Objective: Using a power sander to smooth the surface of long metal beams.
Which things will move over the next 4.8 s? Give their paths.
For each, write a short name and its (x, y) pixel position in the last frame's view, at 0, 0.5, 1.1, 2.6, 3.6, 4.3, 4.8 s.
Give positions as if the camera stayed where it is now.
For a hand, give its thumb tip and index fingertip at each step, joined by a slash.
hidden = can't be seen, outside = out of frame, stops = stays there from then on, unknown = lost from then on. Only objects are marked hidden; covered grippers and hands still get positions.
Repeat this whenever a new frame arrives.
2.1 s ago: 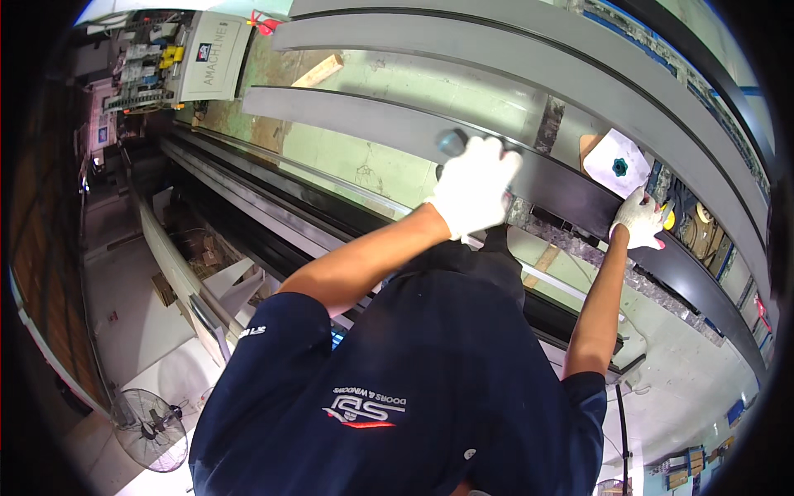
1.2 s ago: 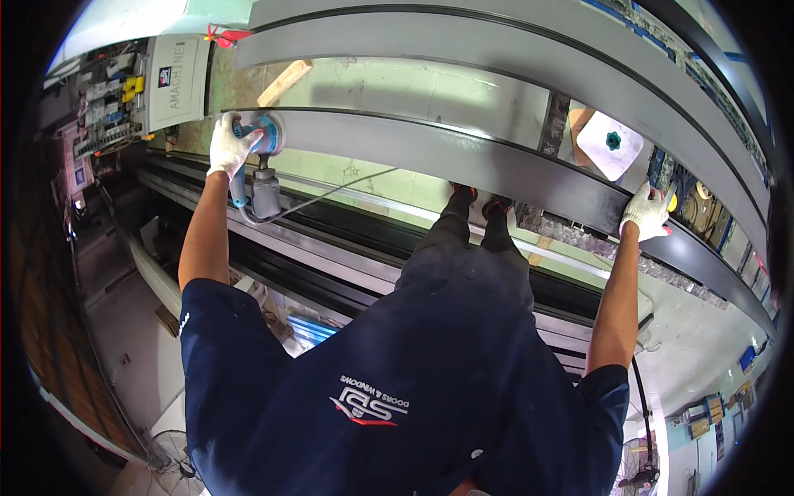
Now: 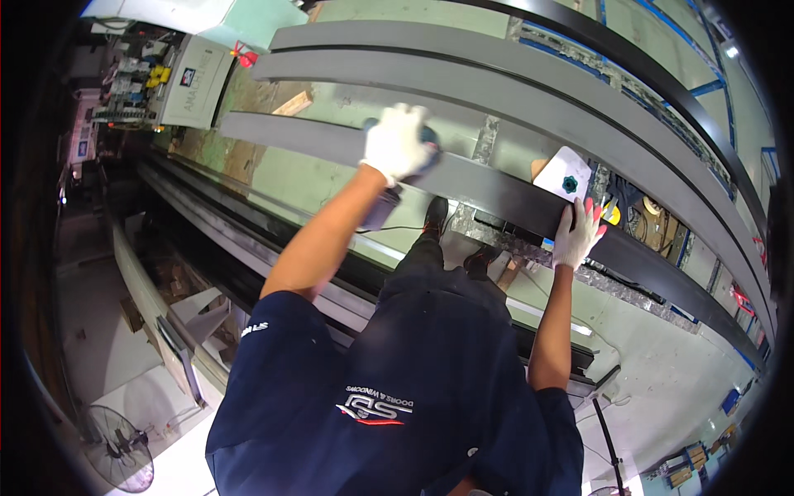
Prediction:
blue orbital power sander: (416, 159) (282, 137) (459, 183) (470, 183) (591, 250) (585, 242) (455, 176)
left hand: (429, 145)/(420, 117) (285, 116)/(270, 109) (465, 187)/(470, 157) (479, 188)/(493, 165) (613, 255)/(629, 245) (604, 250)/(623, 239) (455, 183)/(469, 164)
right hand: (569, 209)/(578, 199) (481, 337)/(483, 342) (456, 340)/(455, 345) (479, 290)/(474, 291) (518, 274)/(509, 273) (446, 302)/(437, 301) (469, 312)/(463, 308)

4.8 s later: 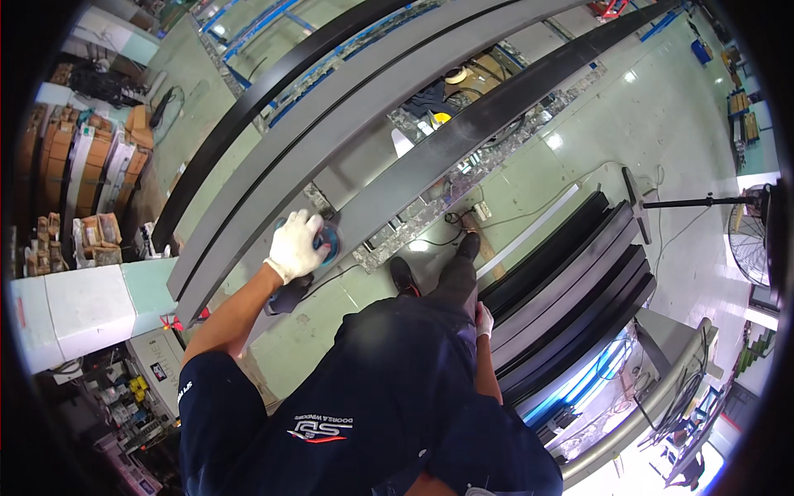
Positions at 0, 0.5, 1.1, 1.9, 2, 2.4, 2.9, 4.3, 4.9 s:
blue orbital power sander: (320, 246) (430, 176) (536, 77) (393, 194) (370, 211) (302, 270) (429, 175) (370, 201) (365, 227)
left hand: (326, 249)/(318, 230) (429, 176)/(427, 161) (557, 63)/(549, 55) (394, 185)/(391, 172) (372, 204)/(368, 190) (308, 256)/(299, 246) (446, 139)/(435, 126) (360, 177)/(348, 168) (370, 190)/(355, 188)
right hand: (477, 298)/(472, 300) (494, 300)/(488, 301) (508, 285)/(501, 288) (485, 294)/(479, 295) (481, 294)/(476, 295) (480, 298)/(474, 304) (490, 293)/(486, 298) (404, 262)/(405, 256) (378, 310)/(372, 297)

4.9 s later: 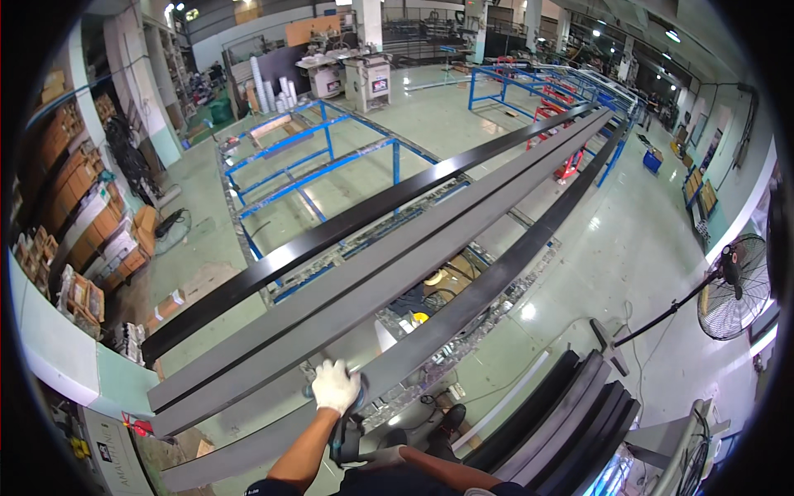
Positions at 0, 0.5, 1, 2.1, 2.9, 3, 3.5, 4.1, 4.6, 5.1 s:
blue orbital power sander: (351, 403) (458, 316) (495, 281) (403, 346) (540, 236) (541, 231) (530, 256) (445, 340) (465, 314) (542, 232)
gray power cord: hidden (435, 401) (497, 421) hidden (494, 343) (496, 337) (494, 358) (418, 410) (459, 401) (487, 337)
left hand: (357, 374)/(344, 371) (470, 283)/(460, 280) (505, 254)/(499, 249) (409, 338)/(402, 328) (547, 225)/(544, 221) (551, 220)/(547, 216) (542, 244)/(539, 239) (448, 334)/(445, 326) (463, 310)/(462, 302) (551, 220)/(547, 214)
right hand: (358, 471)/(352, 460) (425, 426)/(426, 430) (524, 442)/(527, 446) (497, 402)/(497, 409) (530, 382)/(523, 389) (534, 378)/(527, 383) (536, 382)/(526, 388) (508, 401)/(505, 407) (515, 388)/(515, 392) (530, 386)/(526, 391)

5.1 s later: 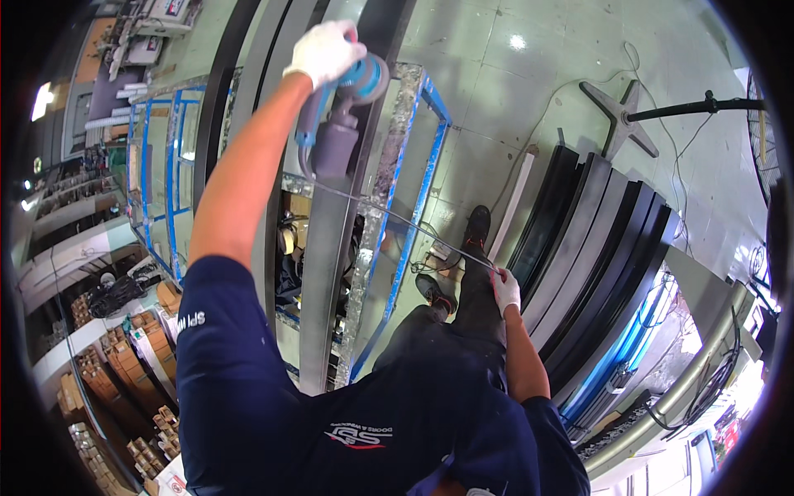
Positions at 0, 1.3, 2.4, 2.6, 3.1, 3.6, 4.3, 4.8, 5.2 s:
blue orbital power sander: (354, 87) (311, 346) (336, 91) (365, 34) (335, 144) (310, 317) (313, 299) (347, 102) (366, 7)
gray power cord: (409, 223) (418, 322) (402, 257) (406, 224) (417, 205) (406, 318) (397, 319) (399, 237) (397, 157)
left hand: (354, 54)/(344, 46) (308, 342)/(300, 333) (348, 53)/(341, 46) outside (337, 110)/(334, 98) (309, 302)/(302, 289) (316, 283)/(309, 275) (356, 65)/(346, 60) outside
right hand: (491, 267)/(492, 268) (462, 302)/(465, 303) (468, 209)/(460, 222) (481, 208)/(470, 218) (482, 237)/(478, 242) (468, 285)/(466, 288) (456, 274)/(463, 274) (484, 234)/(477, 245) (487, 213)/(480, 218)

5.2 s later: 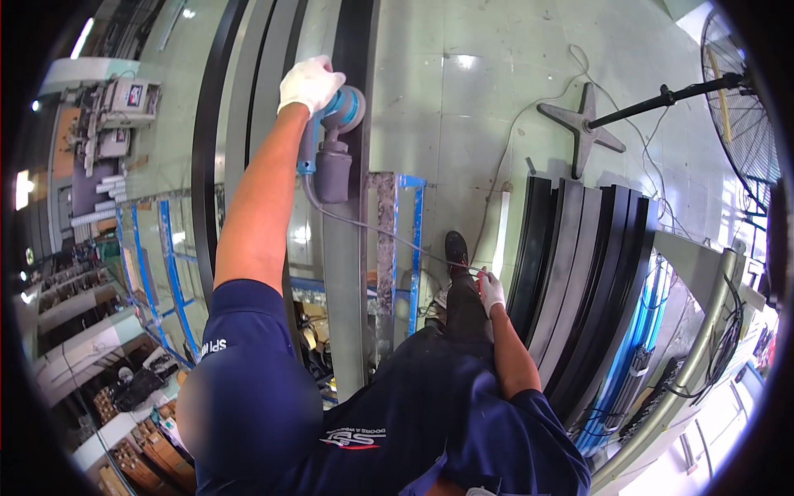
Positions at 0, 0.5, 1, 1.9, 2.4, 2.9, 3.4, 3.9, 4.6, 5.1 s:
blue orbital power sander: (336, 117) (341, 153) (349, 324) (349, 404) (342, 251) (341, 92) (335, 176) (349, 341) (348, 407) (344, 238)
gray power cord: (391, 236) (412, 242) (411, 326) (424, 367) (420, 314) (394, 228) (408, 252) (401, 344) (448, 359) (405, 330)
left hand: (340, 77)/(330, 76) (338, 123)/(327, 119) (349, 302)/(340, 295) (350, 398)/(340, 392) (343, 222)/(333, 217) (336, 58)/(326, 60) (331, 139)/(320, 137) (344, 323)/(333, 319) (342, 405)/(337, 404) (343, 215)/(332, 212)
right hand: (482, 270)/(478, 274) (486, 264)/(474, 277) (488, 316)/(480, 329) (468, 325)/(475, 320) (478, 280)/(476, 288) (462, 266)/(456, 274) (477, 273)/(468, 282) (479, 331)/(469, 334) (464, 331)/(470, 330) (473, 292)/(477, 297)

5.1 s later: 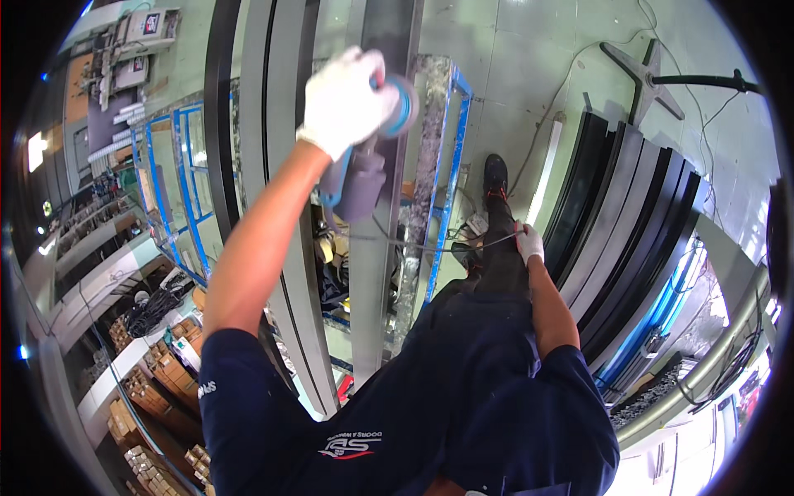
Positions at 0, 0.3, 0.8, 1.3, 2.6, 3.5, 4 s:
blue orbital power sander: (382, 119) (372, 2) (382, 14) (372, 233) (382, 361) (381, 385) (368, 367)
gray power cord: (434, 249) (415, 152) (435, 123) hidden hidden hidden hidden
left hand: (385, 90)/(371, 86) outside outside (358, 184)/(349, 177) (355, 347)/(353, 341) (389, 384)/(384, 382) (381, 367)/(379, 363)
right hand: (516, 219)/(517, 226) (514, 212)/(510, 219) (499, 197)/(492, 207) (410, 251)/(426, 212) (364, 373)/(349, 363) (365, 396)/(351, 383) (357, 381)/(349, 369)

